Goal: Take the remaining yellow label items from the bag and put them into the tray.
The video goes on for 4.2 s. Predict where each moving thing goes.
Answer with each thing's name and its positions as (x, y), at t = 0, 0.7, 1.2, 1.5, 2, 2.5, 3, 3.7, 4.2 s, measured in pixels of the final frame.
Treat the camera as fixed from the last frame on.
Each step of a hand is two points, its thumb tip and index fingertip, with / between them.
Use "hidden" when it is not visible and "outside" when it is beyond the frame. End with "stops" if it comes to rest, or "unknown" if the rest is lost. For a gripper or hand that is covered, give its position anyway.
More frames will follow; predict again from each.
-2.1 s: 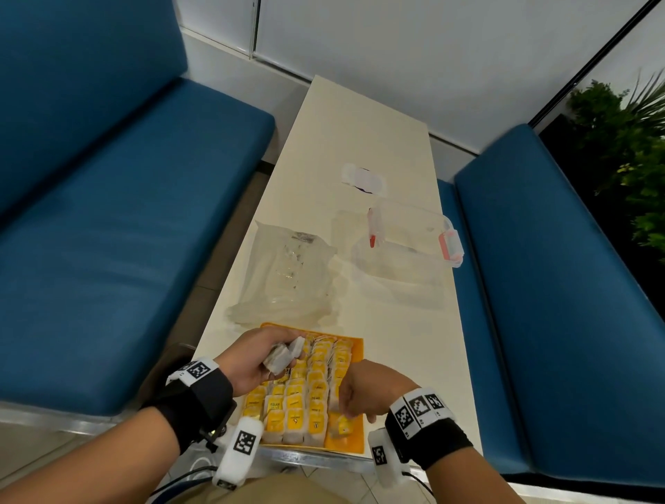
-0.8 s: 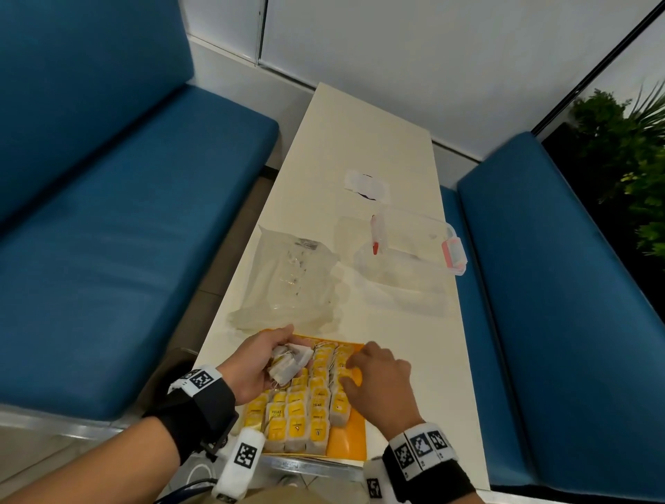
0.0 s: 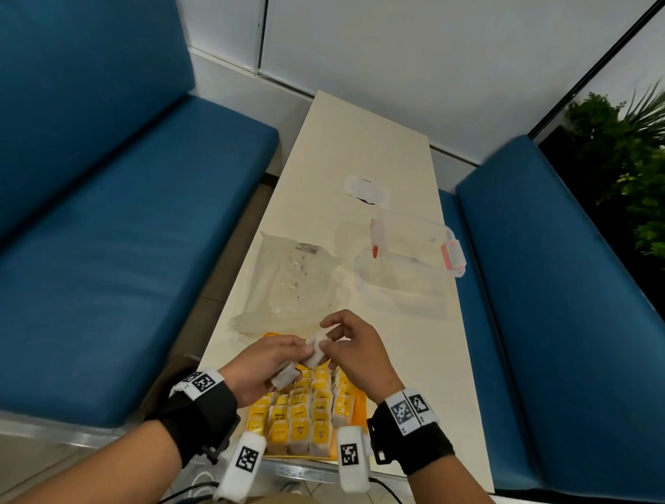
bunch of yellow-label tea bags: (287, 374) (278, 372) (282, 368) (284, 366) (287, 362) (285, 362) (288, 375) (297, 358) (292, 346)
yellow-label tea bag: (315, 350) (329, 364) (322, 362) (330, 368) (343, 436) (340, 428) (342, 421) stops
left hand: (314, 350)/(316, 355) (305, 345)/(310, 347) (330, 373)/(323, 364) (332, 376)/(327, 368) (308, 366)/(308, 369) (306, 368)/(306, 370) (307, 340)/(311, 355) (305, 331)/(316, 346) (308, 351)/(306, 341)
right hand: (325, 346)/(321, 329) (343, 353)/(333, 351) (333, 354)/(321, 353) (343, 358)/(330, 359) (357, 431)/(347, 441) (353, 399)/(345, 395) (343, 385)/(333, 381) (309, 367)/(299, 340) (316, 360)/(315, 350)

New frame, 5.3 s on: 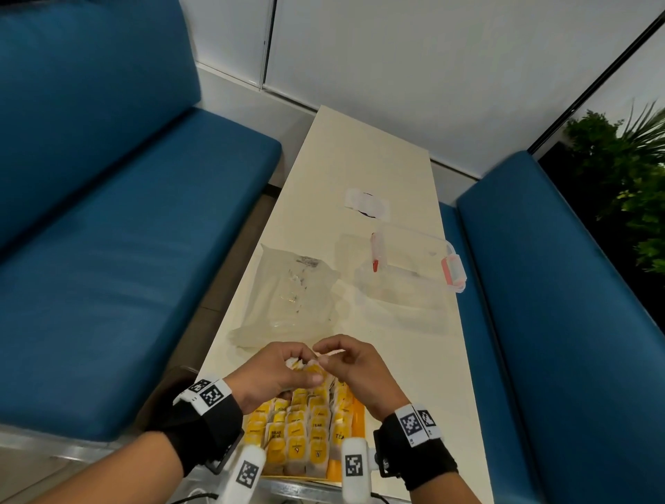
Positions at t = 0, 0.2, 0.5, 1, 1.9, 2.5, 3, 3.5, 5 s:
bunch of yellow-label tea bags: (296, 365) (294, 361) (289, 363) (285, 372) (284, 371) (283, 370) (289, 380) (285, 375) (300, 367)
yellow-label tea bag: (316, 369) (314, 364) (324, 367) (344, 454) (335, 457) stops
yellow-label tea bag: hidden hidden hidden hidden hidden hidden hidden (293, 380) (325, 372)
left hand: (323, 379)/(318, 371) (324, 374)/(312, 370) (316, 369)/(311, 364) (304, 378)/(308, 364) (301, 377)/(306, 363) (302, 376)/(306, 363) (302, 347)/(311, 365) (300, 351)/(308, 359) (328, 379)/(324, 371)
right hand: (317, 357)/(314, 351) (321, 360)/(322, 365) (332, 359)/(331, 359) (353, 436)/(342, 441) (352, 421)/(342, 422) (345, 454)/(342, 464) (311, 376)/(312, 380) (295, 388)/(298, 379) (335, 376)/(337, 370)

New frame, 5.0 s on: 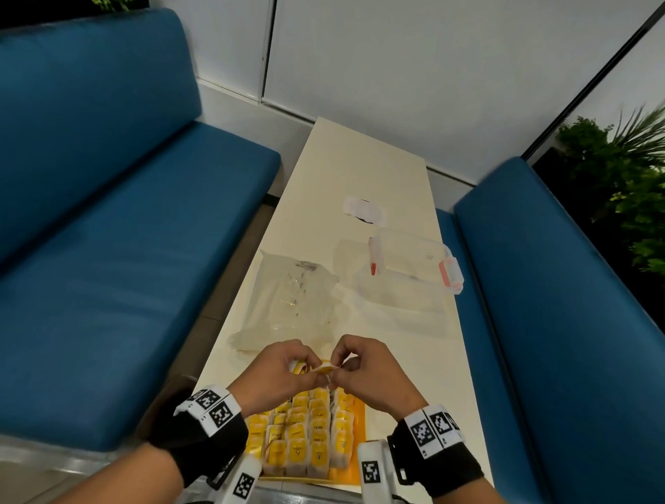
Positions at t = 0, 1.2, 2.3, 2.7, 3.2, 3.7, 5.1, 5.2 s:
bunch of yellow-label tea bags: (299, 367) (285, 371) (286, 375) (285, 375) (285, 374) (282, 374) hidden hidden
yellow-label tea bag: (324, 369) (341, 461) hidden hidden hidden (337, 462) hidden hidden
left hand: (328, 378)/(323, 370) (302, 372)/(304, 369) (301, 375)/(303, 371) (300, 376)/(302, 372) (300, 375)/(302, 372) (288, 352)/(300, 364) (281, 358)/(285, 348) (281, 352)/(283, 347)
right hand: (334, 375)/(336, 369) (360, 423)/(353, 424) (343, 457)/(344, 463) (348, 441)/(341, 447) (329, 462)/(344, 476) (315, 390)/(312, 391) (301, 350)/(294, 346) (287, 356)/(288, 345)

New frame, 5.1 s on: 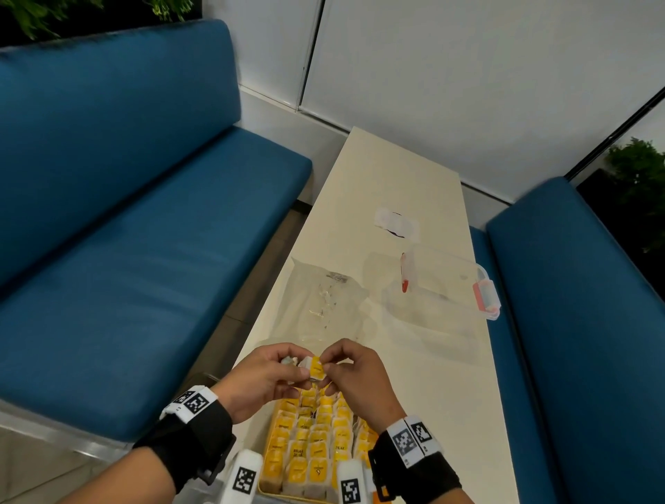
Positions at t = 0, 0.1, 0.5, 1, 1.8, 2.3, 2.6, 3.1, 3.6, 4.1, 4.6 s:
yellow-label tea bag: (314, 368) (311, 363) (313, 368) (324, 365) (310, 379) (301, 425) (283, 468) (280, 474) (287, 466) stops
yellow-label tea bag: hidden hidden hidden (290, 367) (286, 384) (269, 384) (263, 402) (260, 407) (260, 396) (279, 388) (291, 399)
left hand: (310, 373)/(314, 363) (310, 367)/(312, 362) (313, 371)/(312, 365) (320, 374)/(319, 361) (315, 394)/(316, 390) (297, 394)/(287, 389) (287, 415)/(270, 412) (285, 413)/(267, 417) (257, 392)/(271, 385) (279, 395)/(286, 387) (297, 412)/(298, 396)
right hand: (331, 367)/(323, 362) (316, 372)/(318, 360) (324, 356)/(318, 357) (343, 359)/(328, 357) (311, 383)/(313, 381) (307, 422)/(309, 417) (291, 469)/(288, 457) (272, 483)/(286, 441) (275, 431)/(290, 424) (291, 395)/(294, 387) (299, 401)/(290, 396)

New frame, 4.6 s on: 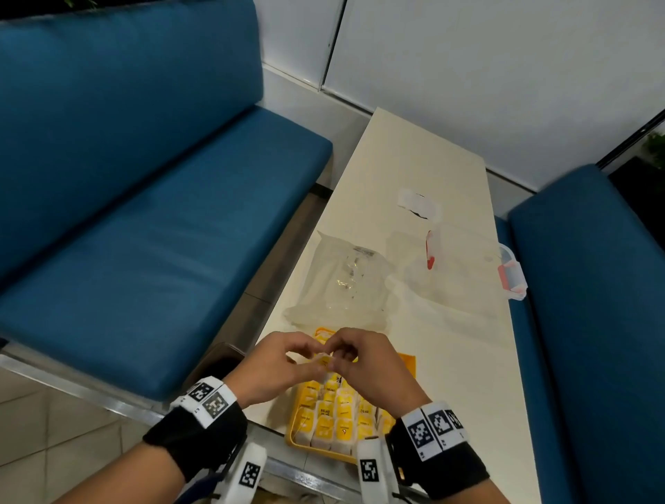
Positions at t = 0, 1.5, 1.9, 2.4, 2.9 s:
orange tray: (351, 397) (351, 397) (373, 398) (390, 398) (390, 398)
clear plastic bag: (342, 287) (342, 287) (342, 287) (342, 287) (319, 269)
left hand: (329, 370)/(329, 356) (316, 369)/(319, 334) (333, 369)/(335, 337) (320, 328)/(319, 294) (312, 270)/(313, 251)
right hand: (331, 360)/(323, 354) (348, 392)/(363, 377) (430, 396)/(430, 378) (420, 337)/(425, 323) (323, 265)/(312, 268)

